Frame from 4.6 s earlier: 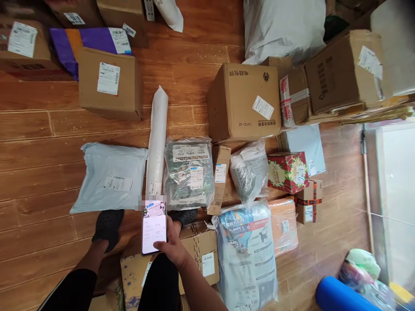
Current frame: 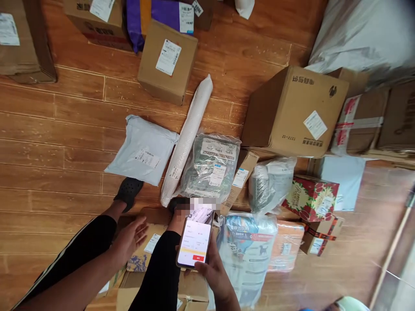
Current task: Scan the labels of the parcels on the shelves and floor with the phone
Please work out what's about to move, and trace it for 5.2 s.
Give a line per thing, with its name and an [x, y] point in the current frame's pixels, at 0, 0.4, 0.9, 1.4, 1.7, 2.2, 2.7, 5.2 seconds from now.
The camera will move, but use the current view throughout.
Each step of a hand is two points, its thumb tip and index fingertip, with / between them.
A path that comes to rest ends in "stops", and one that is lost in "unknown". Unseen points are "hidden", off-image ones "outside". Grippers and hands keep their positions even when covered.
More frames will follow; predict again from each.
smartphone: [195, 238] [173, 229] [165, 220] [144, 196] [139, 186] [140, 185] [139, 185] [139, 180]
left hand: [145, 222]/[146, 221] [148, 264]/[150, 262] [150, 257]/[155, 254] [146, 240]/[148, 240] [131, 176]/[135, 176] [132, 178]/[131, 173] [132, 178]/[132, 174] unknown
right hand: [197, 263]/[204, 222] [172, 256]/[179, 217] [164, 238]/[168, 212] [143, 208]/[147, 190] [139, 196]/[143, 181] [139, 198]/[144, 180] [139, 200]/[142, 179] [136, 195]/[144, 175]

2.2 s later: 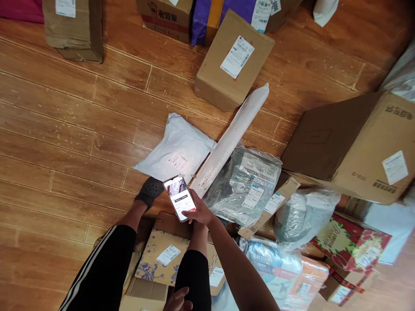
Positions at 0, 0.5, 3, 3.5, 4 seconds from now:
smartphone: [180, 198] [178, 197] [185, 196] [207, 209] [204, 222]
right hand: [180, 215]/[182, 191] [179, 218]/[181, 190] [186, 217]/[189, 189] [202, 224]/[211, 201] [200, 242]/[210, 213]

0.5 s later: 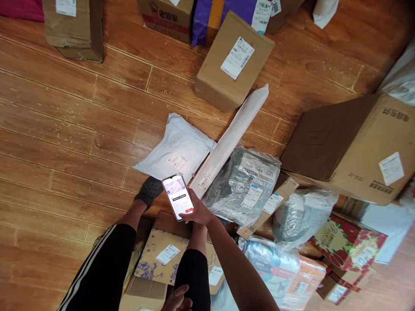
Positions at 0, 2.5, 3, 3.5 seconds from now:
smartphone: [178, 197] [185, 195] [206, 209] [203, 222]
right hand: [179, 217]/[181, 190] [185, 217]/[189, 188] [202, 224]/[211, 201] [200, 241]/[210, 212]

